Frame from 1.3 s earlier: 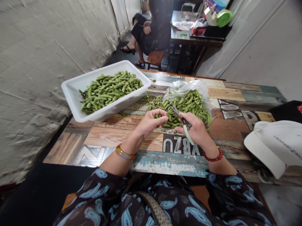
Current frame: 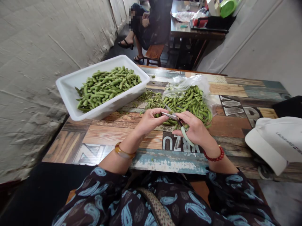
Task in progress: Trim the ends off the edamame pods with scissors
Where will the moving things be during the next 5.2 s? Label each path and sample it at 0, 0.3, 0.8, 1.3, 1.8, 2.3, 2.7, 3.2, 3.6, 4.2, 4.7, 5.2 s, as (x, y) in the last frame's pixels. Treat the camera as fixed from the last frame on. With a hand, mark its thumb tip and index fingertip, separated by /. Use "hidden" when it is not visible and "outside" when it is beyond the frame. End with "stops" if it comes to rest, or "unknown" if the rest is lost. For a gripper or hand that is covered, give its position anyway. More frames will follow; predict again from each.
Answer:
scissors with pale green handles: (180, 122) (179, 122) (181, 122) (179, 119) (178, 121) (178, 121) (186, 116) (185, 116) (185, 115) (179, 120) (178, 123) (183, 117)
green edamame pod: (159, 115) (160, 116) (159, 115) (158, 112) (158, 114) (159, 115) (152, 117) hidden hidden hidden hidden hidden
left hand: (170, 117)/(169, 116) (172, 119)/(170, 119) (170, 118)/(167, 119) (166, 113)/(165, 110) (171, 116)/(168, 116) (172, 118)/(170, 118) (161, 107)/(161, 109) (168, 124)/(170, 125) (168, 120)/(166, 120) (168, 115)/(166, 114) (172, 119)/(171, 119) (167, 113)/(164, 112)
right hand: (172, 133)/(172, 116) (172, 133)/(172, 117) (173, 129)/(173, 116) (173, 129)/(174, 114) (173, 130)/(172, 115) (173, 130)/(172, 117) (177, 122)/(179, 110) (177, 122)/(178, 110) (177, 122)/(179, 110) (173, 129)/(173, 115) (171, 131)/(171, 117) (176, 124)/(177, 111)

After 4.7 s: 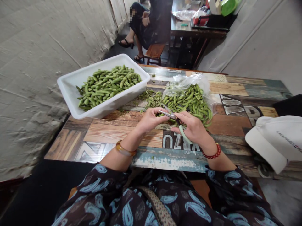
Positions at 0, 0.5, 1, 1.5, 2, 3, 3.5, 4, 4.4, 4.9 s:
scissors with pale green handles: (178, 121) (183, 116) (179, 118) (178, 120) (179, 120) (187, 114) (182, 118) (180, 120) (180, 120) (183, 116)
green edamame pod: hidden hidden hidden hidden hidden (173, 121) (162, 111) (161, 113) (161, 113) (160, 111)
left hand: (172, 118)/(171, 117) (167, 111)/(164, 110) (169, 113)/(167, 112) (170, 114)/(168, 113) (169, 113)/(168, 113) (173, 120)/(173, 122) (172, 112)/(170, 111) (172, 115)/(170, 114) (173, 115)/(171, 114) (170, 112)/(165, 111)
right hand: (171, 130)/(171, 115) (176, 122)/(177, 110) (172, 129)/(172, 113) (172, 129)/(172, 114) (173, 127)/(173, 114) (178, 119)/(180, 107) (174, 127)/(175, 112) (172, 129)/(172, 115) (172, 130)/(173, 116) (175, 123)/(176, 111)

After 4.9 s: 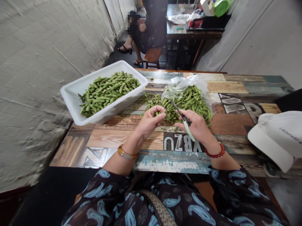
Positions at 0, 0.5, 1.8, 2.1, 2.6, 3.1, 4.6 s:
scissors with pale green handles: (183, 117) (179, 119) (182, 118) (183, 118) (181, 119) (193, 113) (183, 118)
left hand: (168, 114)/(164, 114) (166, 115)/(163, 113) (150, 98)/(147, 101) (114, 72)/(116, 68) (114, 100)/(121, 95) unknown
right hand: (174, 125)/(176, 113) (172, 130)/(172, 112) (175, 124)/(176, 112) (176, 123)/(177, 112) (175, 125)/(175, 113) (184, 115)/(185, 105) (176, 127)/(176, 112)

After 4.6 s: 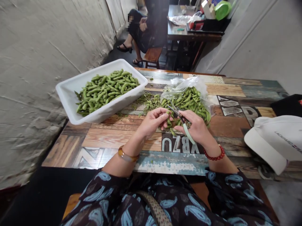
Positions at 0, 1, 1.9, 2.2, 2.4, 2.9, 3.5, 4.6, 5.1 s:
green edamame pod: (166, 116) (167, 117) (166, 110) (168, 111) (168, 111) (165, 110) hidden hidden hidden
green edamame pod: hidden hidden hidden hidden hidden hidden (171, 119) (164, 116) (166, 117)
left hand: (171, 115)/(169, 115) (173, 118)/(172, 121) (164, 110)/(163, 110) (166, 111)/(164, 111) (166, 112)/(165, 111) (163, 109)/(162, 109) (168, 124)/(170, 123) (167, 113)/(165, 116) (168, 115)/(169, 118)
right hand: (174, 128)/(175, 113) (172, 131)/(171, 117) (173, 128)/(172, 116) (172, 129)/(171, 118) (172, 129)/(172, 122) (173, 126)/(170, 120) (179, 123)/(177, 114) (171, 132)/(172, 115) (170, 133)/(170, 116)

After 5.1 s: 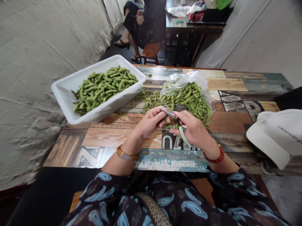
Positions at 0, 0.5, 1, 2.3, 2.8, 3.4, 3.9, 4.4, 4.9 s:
scissors with pale green handles: (177, 120) (179, 122) (180, 118) (183, 117) (183, 116) (179, 121) stops
green edamame pod: (166, 115) (167, 112) (160, 108) hidden hidden hidden hidden hidden hidden
green edamame pod: hidden hidden hidden (166, 118) (159, 113) (164, 111) stops
left hand: (168, 112)/(169, 115) (170, 113)/(168, 116) (164, 110)/(162, 107) (166, 120)/(164, 120) (164, 113)/(163, 115) (167, 112)/(165, 112) (165, 110)/(164, 111) (168, 112)/(163, 114) (164, 110)/(162, 111)
right hand: (170, 131)/(170, 114) (171, 129)/(170, 115) (172, 127)/(171, 113) (176, 123)/(174, 113) (176, 123)/(174, 112) (172, 129)/(170, 115) stops

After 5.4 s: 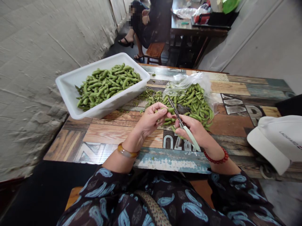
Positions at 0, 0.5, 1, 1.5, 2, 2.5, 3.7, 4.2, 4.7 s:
scissors with pale green handles: (180, 121) (181, 121) (180, 122) (182, 118) (181, 120) (187, 116) (181, 119) stops
left hand: (169, 110)/(166, 112) (168, 109)/(166, 111) (168, 110)/(166, 111) (167, 107)/(165, 108) (166, 107)/(162, 109) (169, 116)/(171, 117) (171, 110)/(166, 112) (174, 112)/(167, 114) (174, 113)/(167, 115)
right hand: (174, 130)/(172, 122) (174, 131)/(174, 125) (174, 130)/(174, 125) (176, 127)/(173, 116) (175, 129)/(172, 118) (180, 123)/(177, 113) (175, 127)/(172, 115) (174, 127)/(173, 123) (174, 128)/(175, 127)

